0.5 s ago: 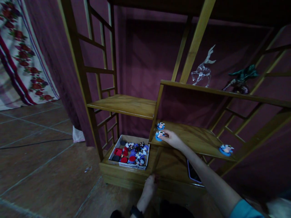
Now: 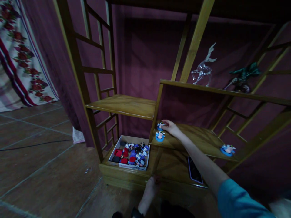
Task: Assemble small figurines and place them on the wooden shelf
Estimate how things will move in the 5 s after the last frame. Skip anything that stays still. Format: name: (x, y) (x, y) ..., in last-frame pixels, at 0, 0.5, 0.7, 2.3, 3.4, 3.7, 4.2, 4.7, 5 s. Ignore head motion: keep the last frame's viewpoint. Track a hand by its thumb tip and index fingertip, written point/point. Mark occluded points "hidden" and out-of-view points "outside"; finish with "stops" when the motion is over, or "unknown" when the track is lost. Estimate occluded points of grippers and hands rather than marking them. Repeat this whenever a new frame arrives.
right hand: (162, 127)/(161, 122) (159, 127)/(159, 126) (159, 127)/(159, 126) (162, 139)/(159, 135) (141, 168)/(138, 170) (137, 155)/(134, 151) (130, 156)/(128, 151) (138, 153)/(138, 149) (131, 154)/(129, 151)

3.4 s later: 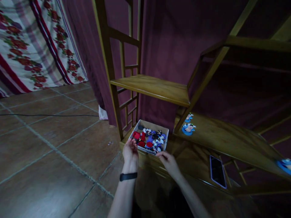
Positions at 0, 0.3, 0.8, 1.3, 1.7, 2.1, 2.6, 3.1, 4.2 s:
round blue figurine base: hidden hidden hidden hidden hidden hidden hidden (145, 142) (137, 139)
right hand: (161, 156)/(157, 156) (155, 141)/(152, 136) (147, 140)/(145, 135) (156, 139)/(155, 134) (149, 138)/(147, 135) (157, 136)/(157, 136) (156, 138)/(157, 136) (144, 144)/(146, 139) (161, 140)/(160, 139)

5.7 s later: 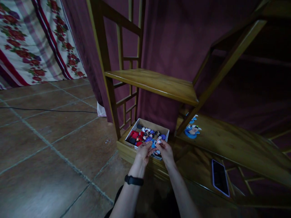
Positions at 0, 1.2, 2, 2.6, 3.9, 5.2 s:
round blue figurine base: (154, 144) (153, 147) (153, 149) (152, 147) (153, 145) (158, 150)
small white cow figurine: (159, 140) (156, 143) (154, 144) (153, 142) (151, 141) (155, 146)
left hand: (153, 142)/(153, 142) (152, 145)/(152, 145) (152, 144)/(151, 146) (152, 143)/(151, 142) (152, 144)/(151, 140) (155, 150)/(155, 147)
right hand: (157, 144)/(156, 139) (156, 146)/(154, 141) (156, 146)/(155, 139) (155, 145)/(154, 143) (156, 143)/(155, 140) (160, 153)/(161, 145)

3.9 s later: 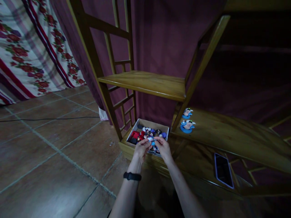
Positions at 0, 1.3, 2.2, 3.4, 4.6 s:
round blue figurine base: (153, 143) (157, 148) (159, 194) (168, 199) (165, 191)
small white cow figurine: (151, 139) (154, 144) (159, 193) (167, 192) (167, 187)
left hand: (152, 143)/(150, 139) (155, 148)/(154, 145) (163, 198)/(159, 187) (168, 201)/(163, 185) (168, 201)/(165, 186)
right hand: (155, 141)/(154, 138) (159, 150)/(160, 142) (163, 203)/(163, 188) (172, 203)/(171, 190) (168, 198)/(169, 187)

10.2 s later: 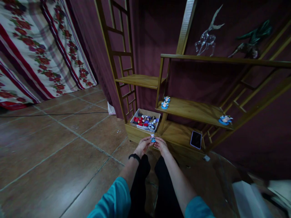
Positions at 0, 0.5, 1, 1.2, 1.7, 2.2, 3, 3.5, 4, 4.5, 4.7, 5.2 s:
small white cow figurine: (153, 137) (153, 137) (154, 137) (153, 137) (152, 137) (153, 137) (152, 138) (151, 141) (152, 143) (153, 144) (153, 141) (155, 139)

